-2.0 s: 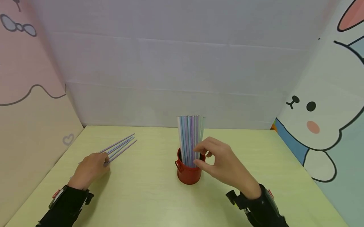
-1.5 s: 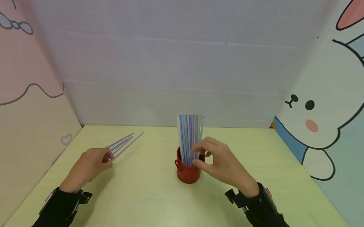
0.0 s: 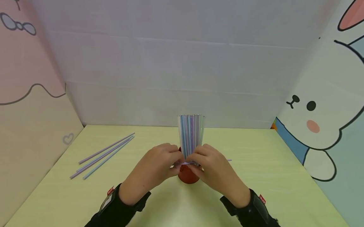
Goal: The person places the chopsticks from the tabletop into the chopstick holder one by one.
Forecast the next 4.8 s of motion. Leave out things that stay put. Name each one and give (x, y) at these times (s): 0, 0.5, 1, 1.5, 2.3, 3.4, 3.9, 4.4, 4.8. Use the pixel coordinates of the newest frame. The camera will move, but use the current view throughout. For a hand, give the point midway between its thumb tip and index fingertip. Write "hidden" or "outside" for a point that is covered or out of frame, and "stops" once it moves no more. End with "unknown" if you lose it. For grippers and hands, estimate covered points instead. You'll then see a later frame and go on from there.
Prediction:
purple chopstick: (200, 163) (192, 152) (218, 127) (212, 130) (201, 141) hidden hidden hidden hidden
blue chopstick: (110, 158) (110, 158) (110, 158) (110, 158) (110, 158) (110, 158) (111, 158) (126, 146) (161, 156)
left hand: (179, 166) (170, 132) (184, 150) (192, 157) (192, 157) (115, 158) (103, 165) (112, 158) (137, 162)
right hand: (187, 165) (199, 154) (215, 134) (208, 136) (200, 146) (196, 154) (192, 160) (190, 161) (184, 162)

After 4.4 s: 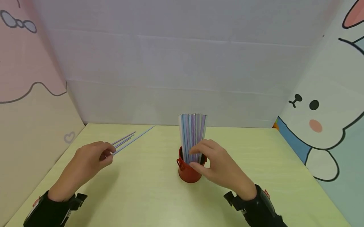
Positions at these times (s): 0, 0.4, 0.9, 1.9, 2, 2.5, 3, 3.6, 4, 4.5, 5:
blue chopstick: (126, 144) (160, 154) (190, 166) (203, 139) (208, 134) (204, 128) (200, 139) hidden hidden hidden hidden
purple chopstick: (118, 146) (118, 146) (118, 146) (118, 146) (118, 146) (118, 146) (118, 146) (118, 146) (118, 146) (101, 158) (106, 160)
left hand: (112, 156) (137, 161) (168, 168) (176, 141) (180, 146) (191, 156) (191, 156) (170, 154) (118, 156) (95, 164) (97, 166)
right hand: (190, 160) (185, 161) (181, 169) (206, 144) (209, 138) (201, 129) (194, 144) (199, 146) (204, 157) (206, 162) (206, 163)

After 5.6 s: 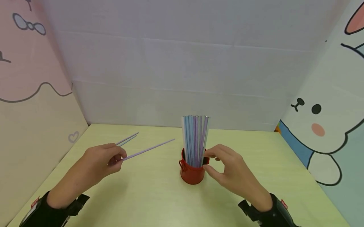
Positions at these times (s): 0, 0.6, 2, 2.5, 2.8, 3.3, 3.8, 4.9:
purple chopstick: (140, 153) (187, 165) (208, 134) (214, 129) (206, 137) (203, 141) (203, 141) hidden
blue chopstick: (123, 144) (123, 144) (123, 144) (123, 144) (123, 144) (123, 144) (123, 144) (110, 151)
left hand: (121, 161) (164, 168) (179, 144) (192, 157) (193, 157) (193, 158) (184, 158) (103, 158)
right hand: (203, 162) (184, 165) (208, 139) (211, 130) (203, 137) (200, 141) (201, 142) (206, 158)

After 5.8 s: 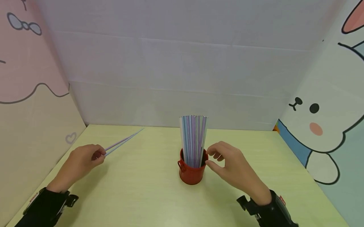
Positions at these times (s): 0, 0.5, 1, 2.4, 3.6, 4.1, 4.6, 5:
blue chopstick: (117, 147) (151, 148) (188, 163) (210, 128) (202, 141) hidden hidden hidden
left hand: (104, 158) (124, 158) (162, 165) (185, 154) (190, 160) (161, 150) (107, 150) (98, 158)
right hand: (207, 159) (202, 161) (187, 166) (208, 128) (198, 143) (204, 145) (210, 157) (211, 159)

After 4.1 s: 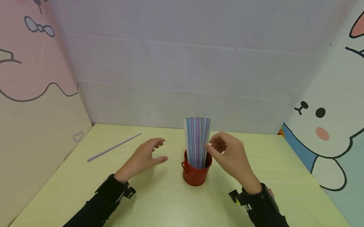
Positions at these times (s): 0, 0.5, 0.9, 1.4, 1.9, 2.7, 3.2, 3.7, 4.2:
purple chopstick: (114, 147) (114, 147) (115, 147) (121, 143) (149, 145) (205, 165) (210, 166) (210, 146) (223, 131)
left hand: (165, 150) (113, 148) (104, 156) (107, 153) (123, 154) (176, 165) (185, 167) (177, 137) (197, 157)
right hand: (208, 146) (214, 158) (215, 160) (215, 159) (213, 159) (190, 166) (191, 168) (210, 148) (223, 131)

